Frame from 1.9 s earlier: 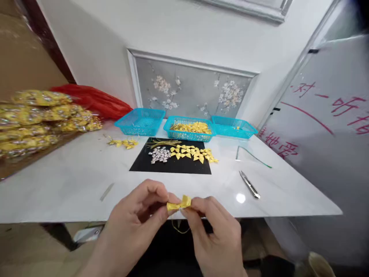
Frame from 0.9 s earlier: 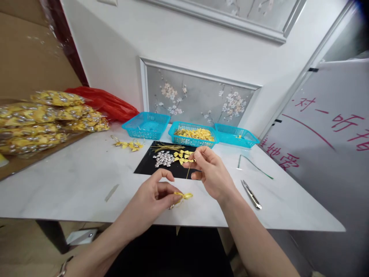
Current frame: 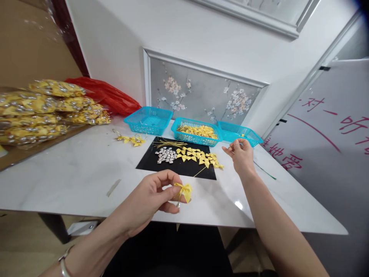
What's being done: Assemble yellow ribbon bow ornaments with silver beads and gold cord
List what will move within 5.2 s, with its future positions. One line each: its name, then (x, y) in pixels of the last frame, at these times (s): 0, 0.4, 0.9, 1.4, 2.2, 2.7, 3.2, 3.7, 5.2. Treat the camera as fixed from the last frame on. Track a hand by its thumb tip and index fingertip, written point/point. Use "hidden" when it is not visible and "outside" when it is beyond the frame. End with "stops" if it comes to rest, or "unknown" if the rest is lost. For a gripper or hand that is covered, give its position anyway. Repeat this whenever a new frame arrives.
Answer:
yellow ribbon bow: (184, 192) (184, 195) (188, 188) (188, 187) (187, 191) (190, 197) (191, 200) (191, 193) (189, 191)
silver bell bead: (178, 205) (181, 199) (185, 195) (192, 206) (170, 212) (173, 217) (186, 207) (188, 201) (189, 200)
needle with yellow thread: (222, 152) (243, 147) hidden hidden (206, 227) (198, 179) (200, 173) hidden hidden
left hand: (190, 187)/(181, 189) (190, 190)/(182, 193) (181, 189)/(189, 191) (179, 187)/(186, 190) (181, 187)/(185, 191) (185, 191)/(187, 197) (184, 194)/(189, 199) (181, 193)/(190, 194) (184, 191)/(182, 194)
right hand: (234, 135)/(233, 135) (249, 131)/(249, 132) (186, 196)/(181, 199) (192, 210)/(186, 210) (188, 197)/(190, 204) (199, 178)/(194, 187) (204, 172)/(199, 180) (194, 202)/(190, 202) (195, 201)/(187, 200)

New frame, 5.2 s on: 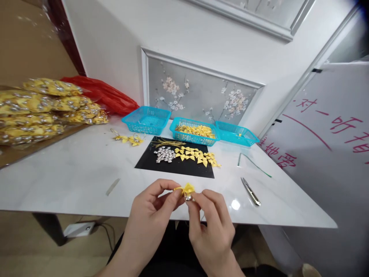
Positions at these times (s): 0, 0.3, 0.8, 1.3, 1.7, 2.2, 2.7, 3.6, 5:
yellow ribbon bow: (187, 189) (185, 190) (185, 191) (183, 199) (189, 205) (191, 208) (186, 209) (191, 204) (170, 212)
silver bell bead: (188, 197) (180, 200) (180, 201) (179, 207) (183, 212) (187, 211) (189, 215) (188, 212) (165, 216)
needle with yellow thread: hidden (198, 196) (201, 212) (194, 198) (196, 180) (195, 178) (195, 184) (195, 197) (264, 174)
left hand: (183, 189)/(181, 192) (181, 187)/(179, 192) (179, 187)/(181, 193) (183, 188)/(182, 199) (183, 194)/(186, 207) (179, 199)/(185, 207) (187, 220)/(187, 213) (188, 205)/(188, 211) (174, 219)/(171, 208)
right hand: (194, 198)/(186, 197) (203, 198)/(196, 192) (192, 196)/(193, 204) (195, 188)/(193, 201) (198, 180)/(193, 188) (203, 180)/(195, 183) (195, 205)/(189, 218) (199, 206)/(191, 220) (266, 169)/(271, 165)

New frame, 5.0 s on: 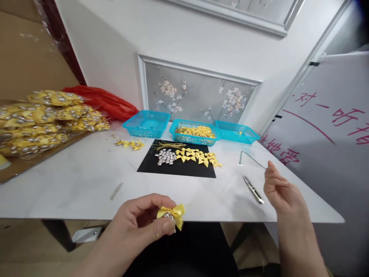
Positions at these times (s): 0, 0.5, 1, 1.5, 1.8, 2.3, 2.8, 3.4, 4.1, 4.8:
yellow ribbon bow: (173, 213) (180, 226) (182, 212) (184, 211) (187, 214) (186, 216) (183, 207) (188, 201) (182, 186) (182, 186)
silver bell bead: (168, 217) (173, 225) (178, 219) (181, 221) (178, 219) (179, 221) (175, 214) (178, 200) (180, 190) (180, 190)
needle with yellow thread: (266, 171) (272, 179) hidden hidden hidden hidden hidden (195, 226) (193, 227) (197, 224)
left hand: (177, 219)/(174, 208) (183, 225)/(181, 217) (189, 224)/(188, 210) (182, 209)/(185, 210) (180, 209)/(186, 218) (177, 211)/(185, 221) (180, 204)/(182, 196) (185, 188)/(182, 188) (176, 141)/(176, 137) (172, 139)/(172, 134)
right hand: (268, 166)/(273, 162) (283, 173)/(287, 177) (184, 210)/(191, 237) (190, 206)/(190, 233) (195, 200)/(185, 206) (188, 199)/(187, 218) (184, 201)/(175, 197) (193, 196)/(194, 205) (195, 177)/(191, 182) (204, 173)/(196, 176)

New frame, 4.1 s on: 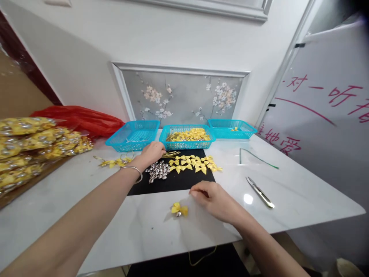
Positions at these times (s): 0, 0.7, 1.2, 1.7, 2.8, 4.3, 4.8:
needle with yellow thread: (199, 260) (202, 261) (204, 256) (206, 256) (204, 264) (211, 253) (215, 247)
left hand: (170, 150)/(169, 146) (164, 149)/(163, 144) (170, 150)/(169, 145) (169, 151)/(169, 146) (161, 154)/(160, 148) (167, 152)/(166, 147) (168, 154)/(168, 148)
right hand: (194, 193)/(190, 199) (202, 189)/(194, 193) (206, 193)/(198, 197) (211, 194)/(201, 199) (211, 202)/(198, 208) (209, 200)/(196, 206) (212, 200)/(199, 209)

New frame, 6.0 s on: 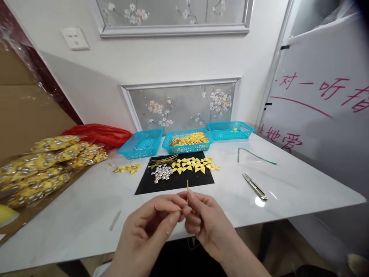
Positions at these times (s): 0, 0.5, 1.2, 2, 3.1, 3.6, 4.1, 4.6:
needle with yellow thread: (191, 248) (186, 249) (183, 247) hidden hidden hidden hidden hidden
gold cord piece: (187, 192) (181, 228) (181, 232) (180, 238) (183, 243) stops
left hand: (181, 208)/(176, 215) (176, 226)/(175, 246) (184, 231)/(181, 263) (177, 233)/(172, 261) (177, 233)/(184, 243) (179, 229)/(180, 250) (179, 231)/(179, 252) (178, 233)/(177, 257)
right hand: (186, 191)/(177, 204) (190, 216)/(174, 206) (194, 221)/(171, 216) (187, 231)/(170, 219) (189, 227)/(181, 242) (187, 227)/(175, 230) (188, 226)/(179, 242) (188, 228)/(179, 243)

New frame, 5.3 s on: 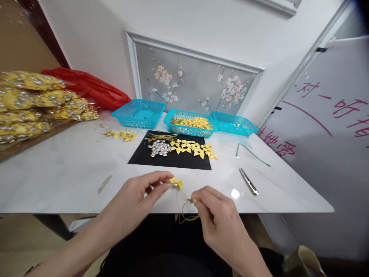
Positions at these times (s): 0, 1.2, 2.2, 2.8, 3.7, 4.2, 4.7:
yellow ribbon bow: (176, 182) hidden (189, 192) (187, 197) (195, 192) (193, 192) (190, 197)
silver bell bead: (175, 186) hidden (194, 185) (193, 188) (197, 183) (196, 186) hidden
needle with yellow thread: (180, 219) (184, 210) (190, 211) (190, 213) (193, 216) (195, 218) (195, 221)

